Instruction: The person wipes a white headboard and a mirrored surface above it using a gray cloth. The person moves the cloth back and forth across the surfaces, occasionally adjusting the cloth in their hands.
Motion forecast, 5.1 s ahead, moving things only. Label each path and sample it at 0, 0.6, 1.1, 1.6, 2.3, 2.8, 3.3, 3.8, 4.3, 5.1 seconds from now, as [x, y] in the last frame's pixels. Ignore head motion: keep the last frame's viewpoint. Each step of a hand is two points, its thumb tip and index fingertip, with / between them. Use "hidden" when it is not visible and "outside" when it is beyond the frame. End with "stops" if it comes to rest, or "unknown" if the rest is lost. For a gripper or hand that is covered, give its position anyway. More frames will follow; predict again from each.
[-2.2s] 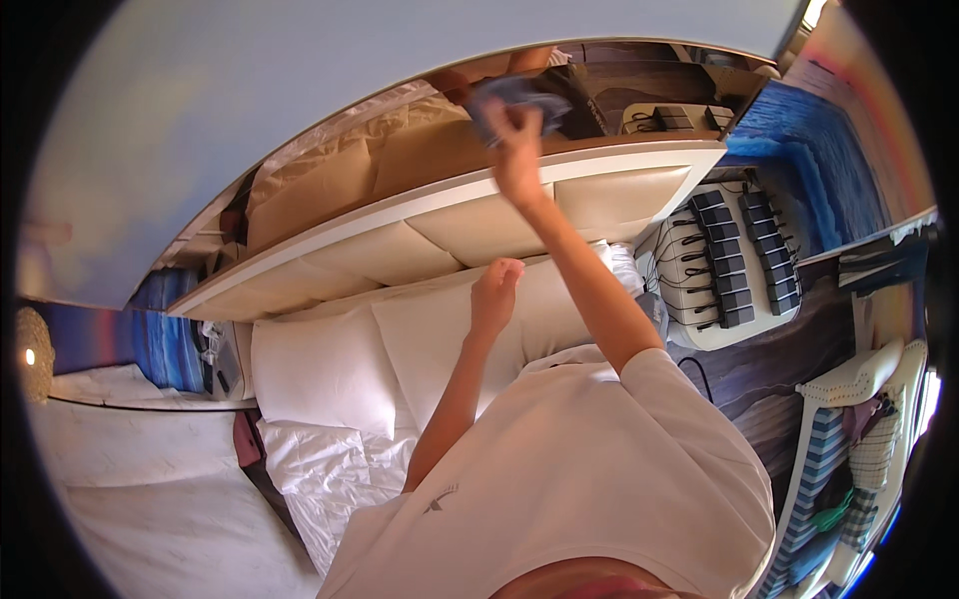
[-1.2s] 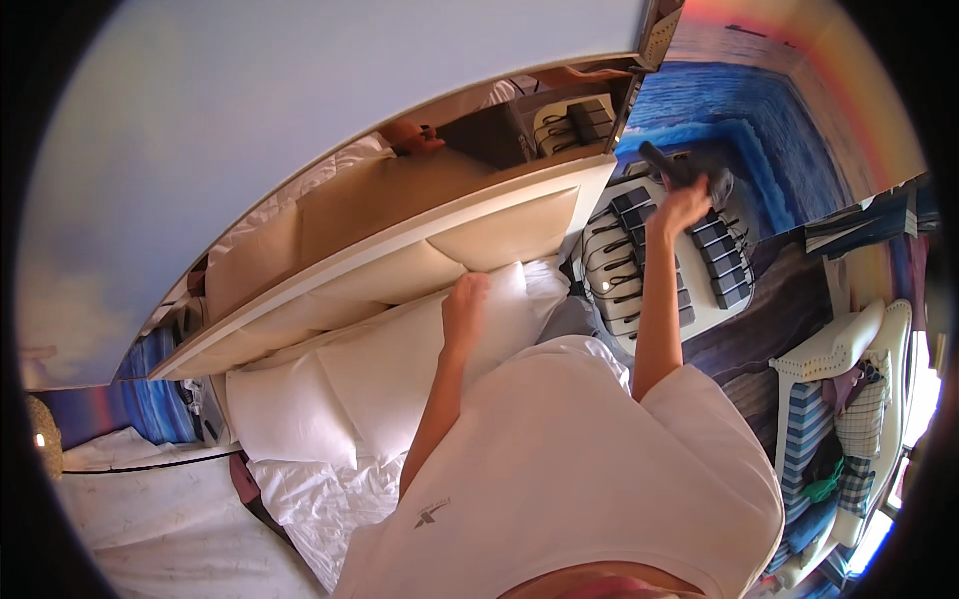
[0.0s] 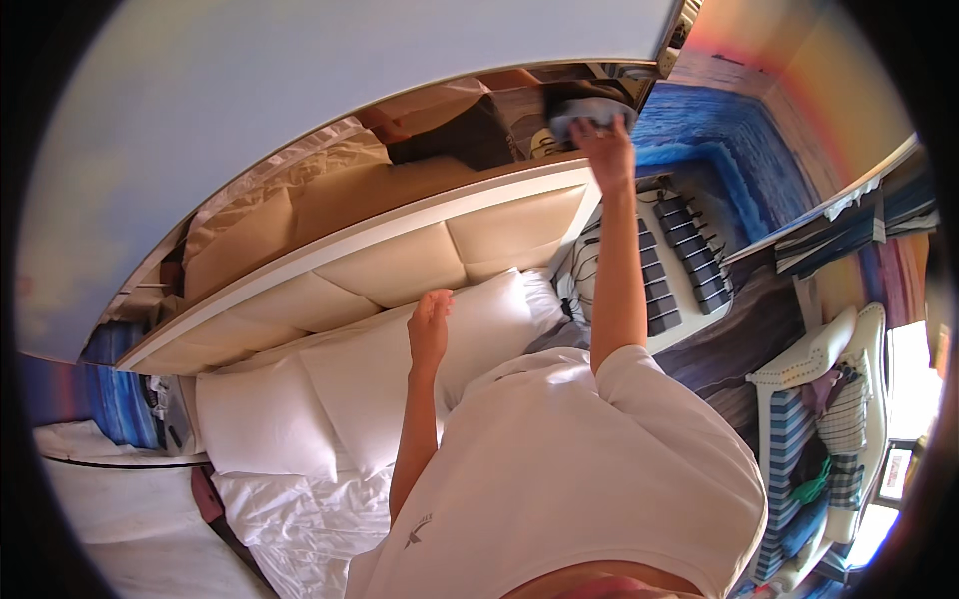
gray cloth: [593, 118] [474, 143] [393, 187] [602, 96] [394, 182] [435, 189] [614, 156] [597, 149] [465, 131] [378, 179]
left hand: [443, 296]/[450, 294] [437, 301]/[439, 301] [397, 323]/[401, 320] [478, 296]/[481, 292] [436, 301]/[440, 297] [442, 325]/[452, 322] [487, 298]/[496, 300] [521, 281]/[532, 284] [431, 318]/[438, 317] [411, 309]/[416, 304]
right hand: [614, 117]/[600, 114] [489, 142]/[475, 146] [404, 190]/[400, 188] [609, 102]/[600, 96] [412, 200]/[401, 179] [451, 205]/[439, 188] [618, 172]/[618, 159] [585, 151]/[590, 144] [458, 145]/[456, 128] [393, 191]/[388, 179]

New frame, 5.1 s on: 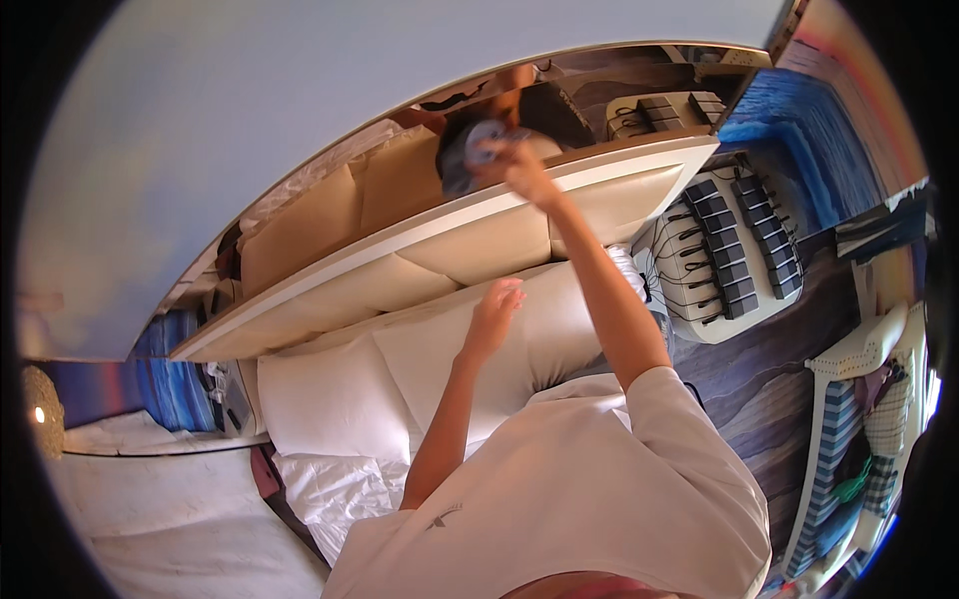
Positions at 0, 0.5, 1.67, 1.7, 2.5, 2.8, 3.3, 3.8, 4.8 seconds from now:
gray cloth: [479, 150] [592, 153] [555, 173] [581, 166] [525, 183] [392, 248] [619, 169] [469, 217] [478, 222]
left hand: [516, 292]/[518, 284] [546, 279]/[546, 275] [488, 328]/[492, 321] [486, 329]/[490, 321] [469, 336]/[477, 330] [457, 351]/[465, 344] [501, 320]/[505, 314] [470, 333]/[468, 321] [497, 322]/[493, 309]
right hand: [498, 164]/[490, 150] [592, 168]/[596, 163] [552, 194]/[549, 180] [574, 183]/[571, 172] [525, 190]/[517, 191] [401, 258]/[401, 255] [621, 171]/[610, 172] [474, 218]/[467, 218] [484, 225]/[474, 222]

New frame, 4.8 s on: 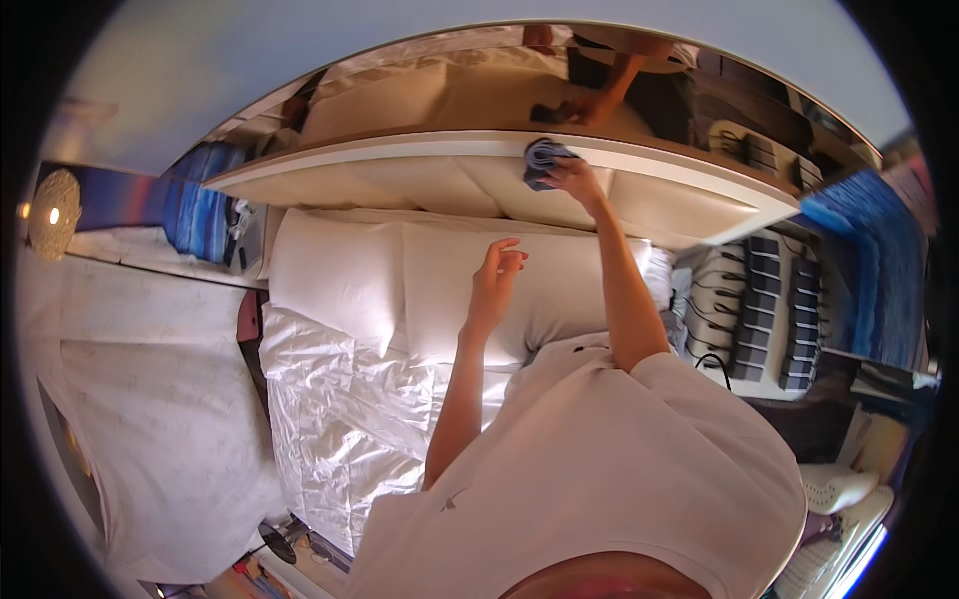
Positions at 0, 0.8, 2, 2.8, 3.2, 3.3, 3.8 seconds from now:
gray cloth: [547, 162] [562, 159] [487, 152] [516, 165] [560, 154] [613, 159] [482, 131]
left hand: [517, 257]/[521, 244] [479, 266]/[486, 258] [471, 287]/[479, 281] [492, 287]/[501, 281] [491, 278]/[499, 272] [504, 283]/[512, 277] [481, 289]/[488, 283]
right hand: [551, 167]/[543, 160] [554, 173]/[552, 151] [491, 163]/[485, 147] [524, 176]/[520, 160] [558, 163]/[552, 144] [611, 170]/[608, 150] [492, 152]/[484, 132]

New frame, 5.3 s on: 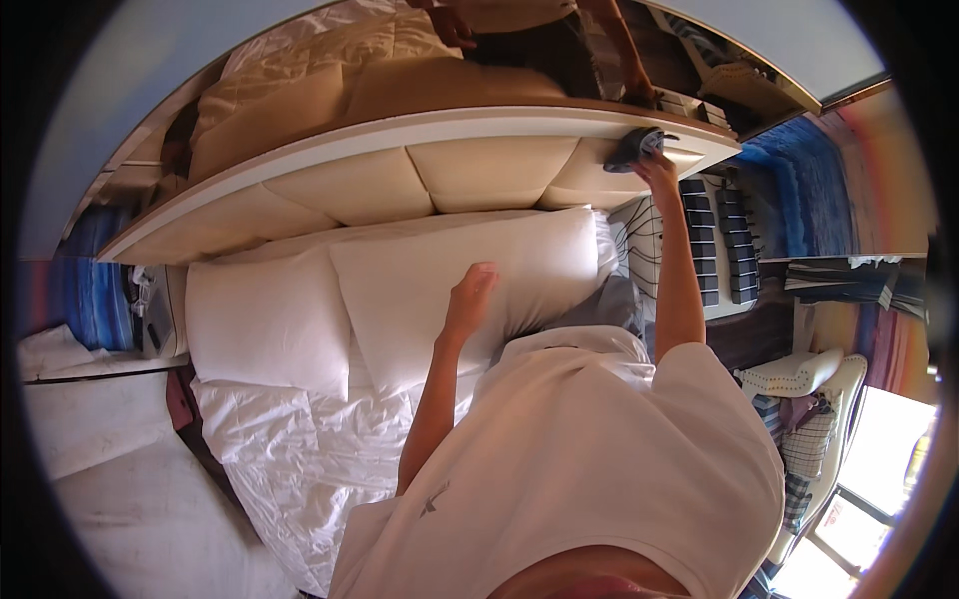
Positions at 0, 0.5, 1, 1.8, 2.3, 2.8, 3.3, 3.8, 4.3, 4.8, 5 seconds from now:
gray cloth: [635, 150] [394, 164] [607, 157] [605, 160] [430, 165] [500, 152] [547, 153] [424, 158] [611, 177] [419, 161] [542, 158]
left hand: [491, 275]/[495, 268] [442, 295]/[448, 285] [466, 274]/[474, 268] [455, 261]/[461, 255] [450, 280]/[455, 275] [472, 259]/[478, 251] [447, 278]/[454, 269] [464, 287]/[469, 278] [479, 280]/[483, 272] [447, 285]/[447, 277] [464, 284]/[467, 276]
right hand: [635, 158]/[633, 145] [403, 172]/[397, 163] [614, 157]/[605, 156] [598, 171]/[596, 156] [441, 171]/[435, 157] [506, 160]/[502, 146] [549, 155]/[547, 142] [430, 160]/[424, 149] [607, 184]/[605, 169] [430, 164]/[429, 152] [543, 162]/[539, 148]

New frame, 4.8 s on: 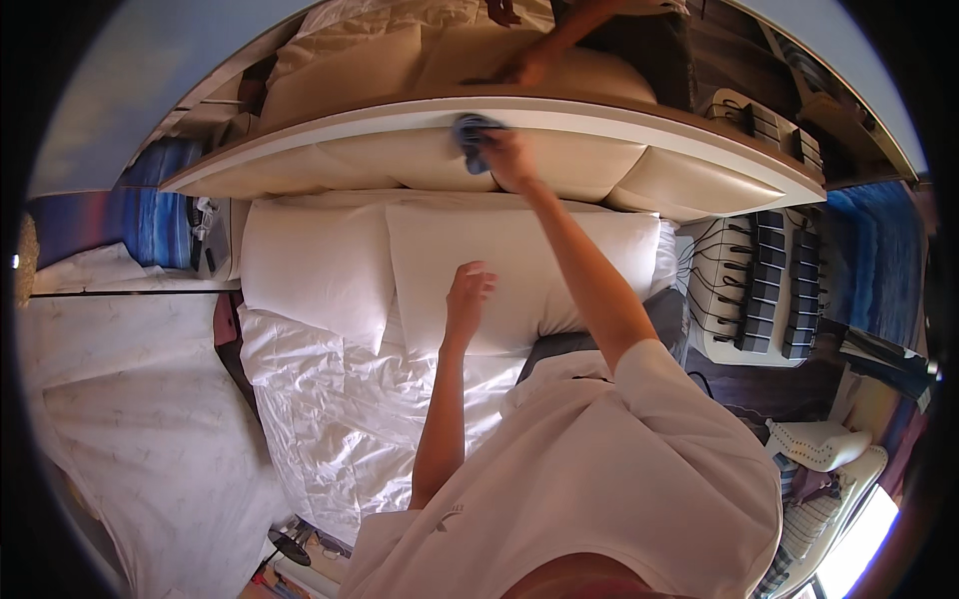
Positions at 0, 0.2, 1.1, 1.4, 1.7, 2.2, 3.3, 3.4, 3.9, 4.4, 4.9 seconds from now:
gray cloth: [477, 141] [608, 155] [552, 223] [561, 216] [526, 211] [505, 209] [534, 267] [532, 262] [520, 250] [549, 261] [483, 139]
left hand: [483, 274]/[487, 265] [501, 276]/[508, 267] [500, 210]/[542, 208] [525, 210]/[559, 201] [498, 203]/[514, 201] [469, 195]/[452, 184] [523, 262]/[505, 260] [509, 250]/[489, 246] [490, 226]/[480, 221] [537, 244]/[545, 237] [522, 132]/[473, 139]
right hand: [488, 146]/[488, 132] [609, 160]/[607, 144] [559, 185]/[551, 173] [567, 174]/[550, 160] [553, 180]/[544, 171] [533, 187]/[525, 186] [620, 222]/[517, 225] [623, 221]/[519, 221] [572, 214]/[521, 215] [577, 220]/[553, 224] [628, 244]/[612, 243]

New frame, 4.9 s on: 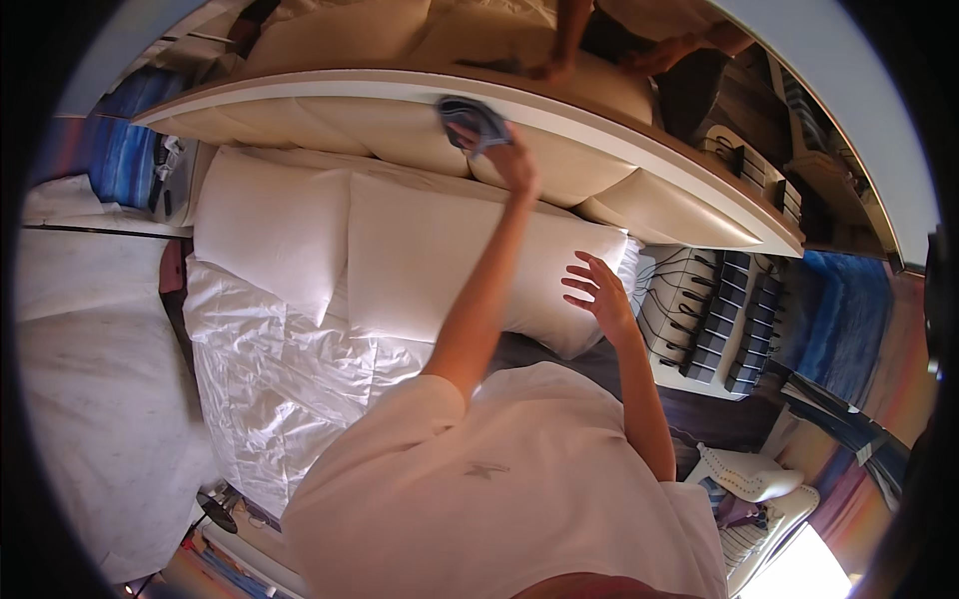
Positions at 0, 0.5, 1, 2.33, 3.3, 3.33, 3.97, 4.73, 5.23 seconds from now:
gray cloth: [472, 123] [492, 129] [530, 146] [511, 129] [528, 136] [497, 128] [460, 131] [619, 192] [628, 197]
left hand: [515, 125]/[461, 120] [533, 128]/[485, 121] [572, 151]/[521, 133] [554, 121]/[510, 129] [575, 158]/[555, 144] [553, 147]/[536, 141] [509, 136]/[481, 122] [611, 215]/[633, 188] [636, 219]/[627, 189]
right hand: [595, 260]/[578, 254] [603, 261]/[582, 257] [608, 262]/[586, 261] [687, 217]/[674, 219] [667, 207]/[665, 203] stops

